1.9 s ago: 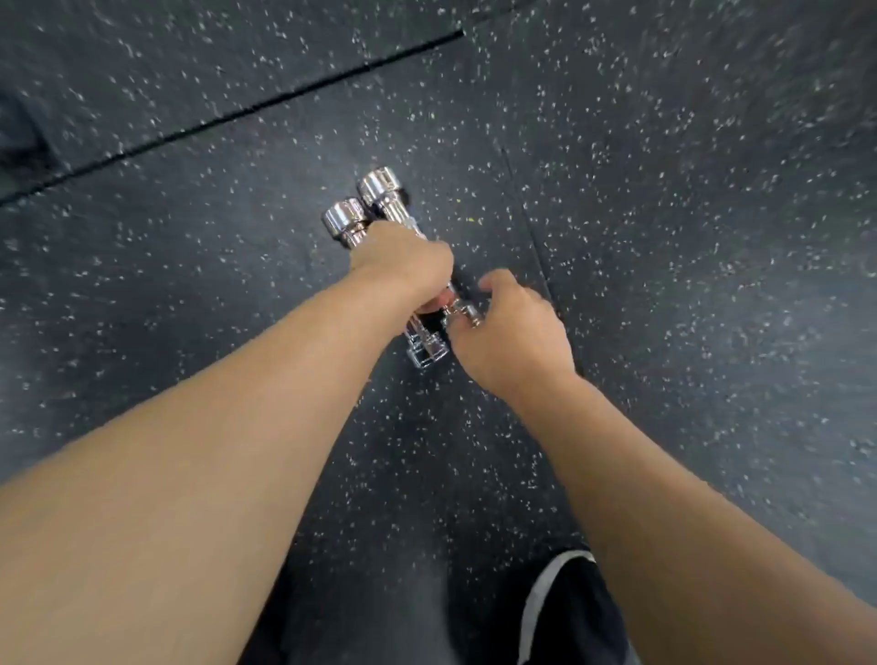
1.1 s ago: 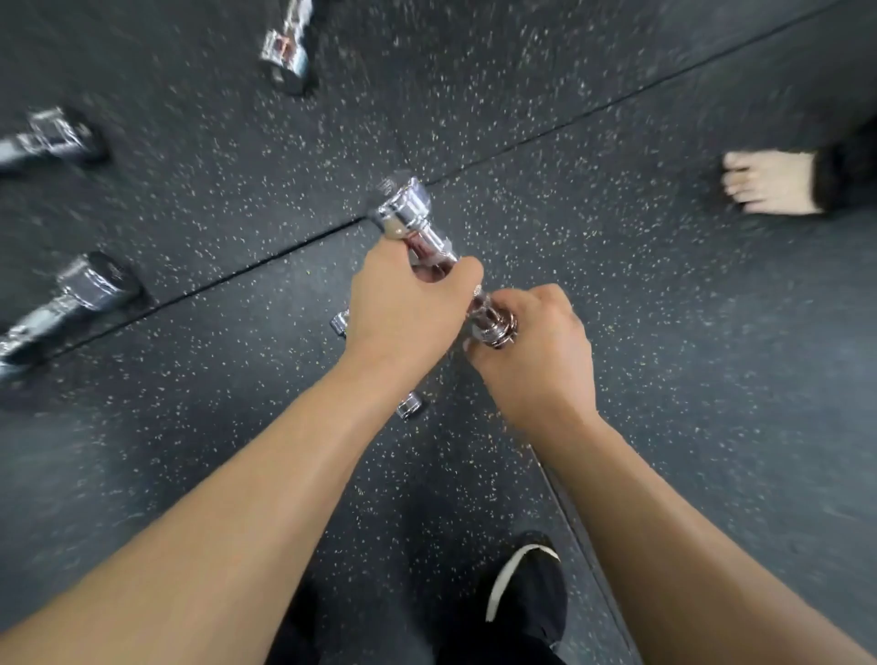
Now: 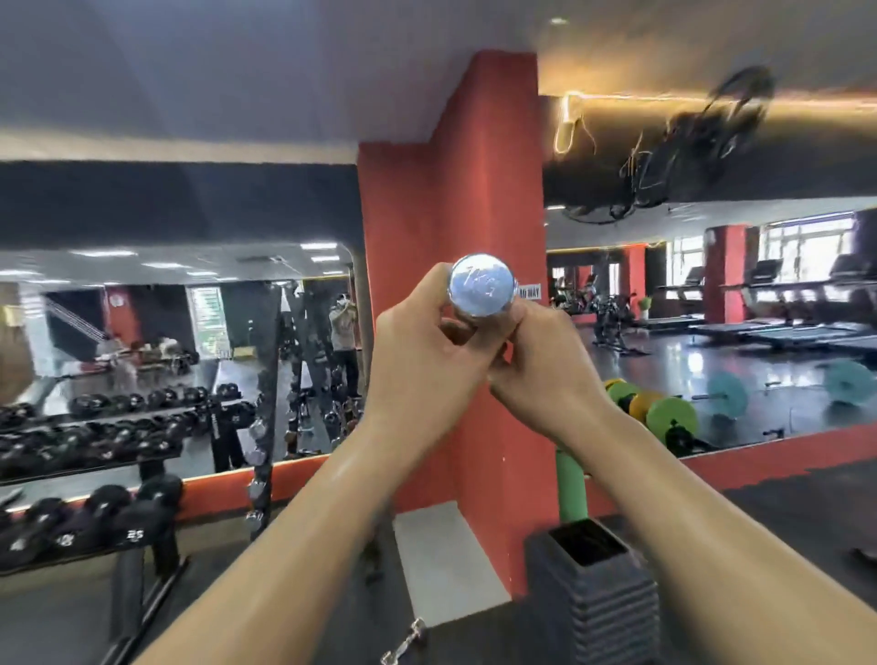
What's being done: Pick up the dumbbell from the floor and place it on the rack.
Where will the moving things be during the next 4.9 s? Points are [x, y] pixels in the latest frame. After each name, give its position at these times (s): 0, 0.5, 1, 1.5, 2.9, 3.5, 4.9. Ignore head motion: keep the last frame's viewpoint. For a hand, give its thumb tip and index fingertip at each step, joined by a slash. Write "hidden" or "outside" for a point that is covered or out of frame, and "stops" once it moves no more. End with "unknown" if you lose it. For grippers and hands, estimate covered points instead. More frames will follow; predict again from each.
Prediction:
small chrome 1 kg dumbbell: [486, 304] [477, 315] [336, 283] [293, 300] [312, 301] [314, 297] [305, 296]
left hand: [514, 310]/[490, 293] [514, 321]/[480, 296] [357, 276]/[340, 270] [271, 283]/[268, 287] [297, 292]/[297, 299] [305, 292]/[301, 298] [300, 288]/[297, 287]
right hand: [489, 350]/[469, 328] [470, 347]/[474, 337] [357, 313]/[358, 317] [311, 311]/[326, 290] [322, 300]/[330, 294] [321, 295]/[322, 289] [317, 288]/[317, 287]

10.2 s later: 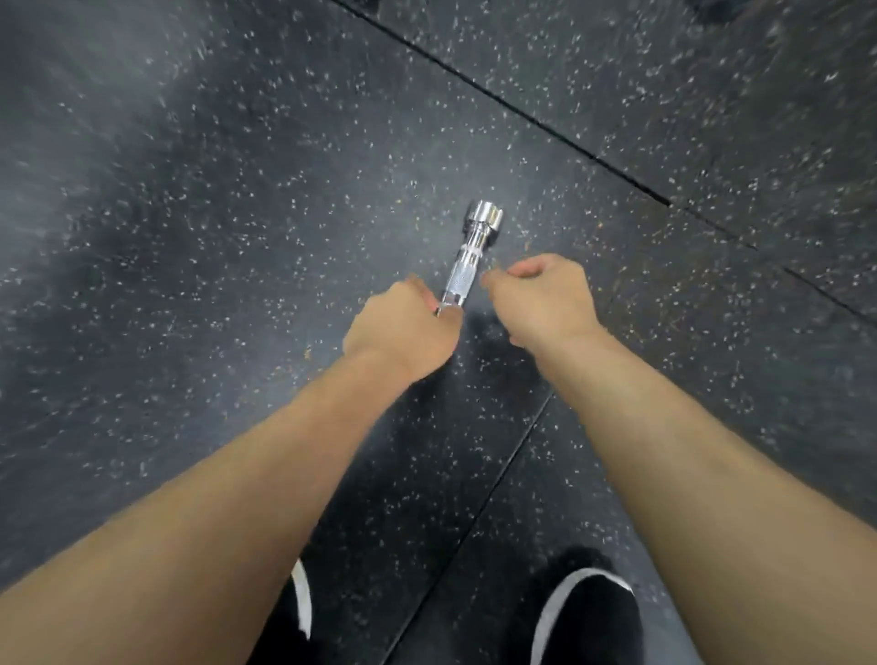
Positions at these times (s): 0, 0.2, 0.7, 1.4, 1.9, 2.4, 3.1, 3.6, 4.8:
small chrome 1 kg dumbbell: [463, 271] [468, 258] [591, 65] hidden hidden hidden hidden hidden hidden
left hand: [456, 304]/[436, 311] [468, 312]/[443, 300] [478, 200]/[478, 198] unknown
right hand: [477, 270]/[493, 271] [455, 261]/[468, 269] [532, 117]/[544, 134] unknown

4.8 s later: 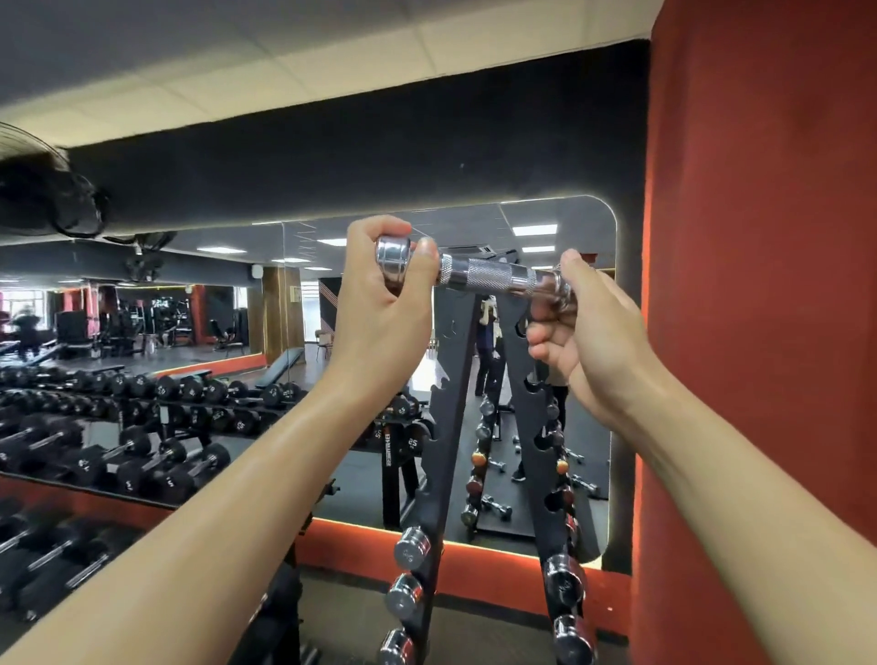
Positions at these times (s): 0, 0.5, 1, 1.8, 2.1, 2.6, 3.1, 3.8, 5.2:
small chrome 1 kg dumbbell: [480, 274] [430, 297] [440, 281] [459, 282] [464, 282] [462, 284] hidden hidden hidden
left hand: [428, 245]/[417, 234] [398, 281]/[394, 277] [413, 263]/[411, 266] [449, 265]/[458, 274] [460, 265]/[472, 273] [457, 271]/[472, 278] [430, 263]/[424, 264] [666, 349]/[669, 330] unknown
right hand: [563, 254]/[541, 280] [475, 282]/[471, 293] [469, 270]/[470, 278] [455, 271]/[465, 280] [451, 272]/[462, 281] [438, 275]/[459, 282] [482, 271]/[490, 285] [700, 331]/[750, 318] unknown

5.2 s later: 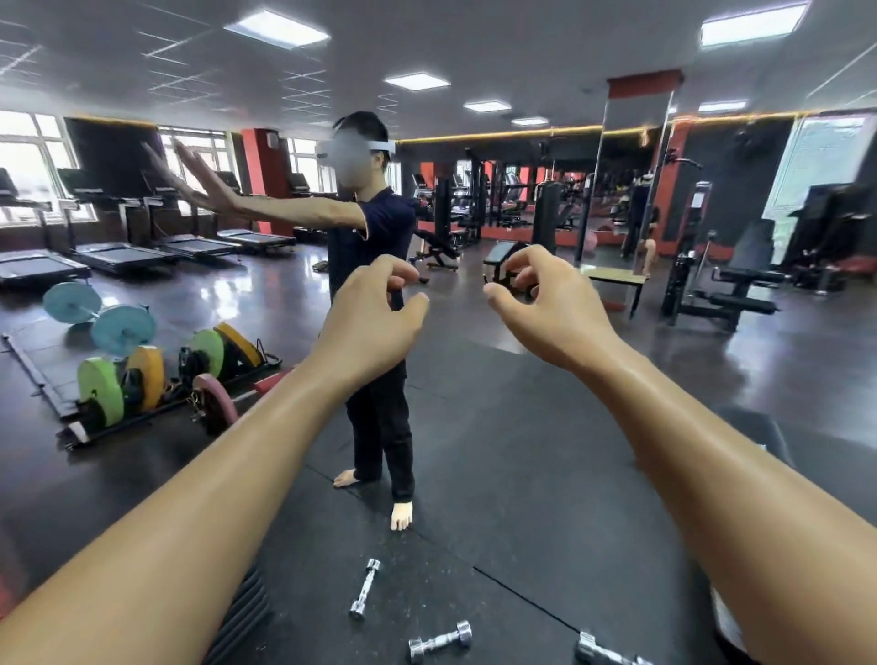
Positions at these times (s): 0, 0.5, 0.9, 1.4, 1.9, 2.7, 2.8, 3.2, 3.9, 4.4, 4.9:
chrome 3 kg dumbbell: [438, 640] [438, 640] [438, 640] [438, 640] [438, 640] [438, 640] [438, 640] [438, 640] [438, 640] [437, 645] [430, 613]
left hand: [424, 290]/[423, 274] [563, 239]/[561, 229] [582, 238]/[581, 231] [546, 201]/[547, 202] [463, 239]/[464, 239] [461, 438]/[458, 439] [464, 459]/[460, 464] [458, 530]/[454, 547] [446, 621]/[445, 643] [456, 623]/[453, 645] [459, 606]/[450, 621]
right hand: [486, 282]/[505, 267] [593, 240]/[601, 231] [597, 240]/[605, 233] [558, 210]/[560, 207] [469, 237]/[466, 233] [459, 428]/[449, 430] [461, 447]/[449, 449] [449, 519]/[430, 520] [435, 629]/[429, 631] [424, 657]/[405, 654] [416, 613]/[414, 617]

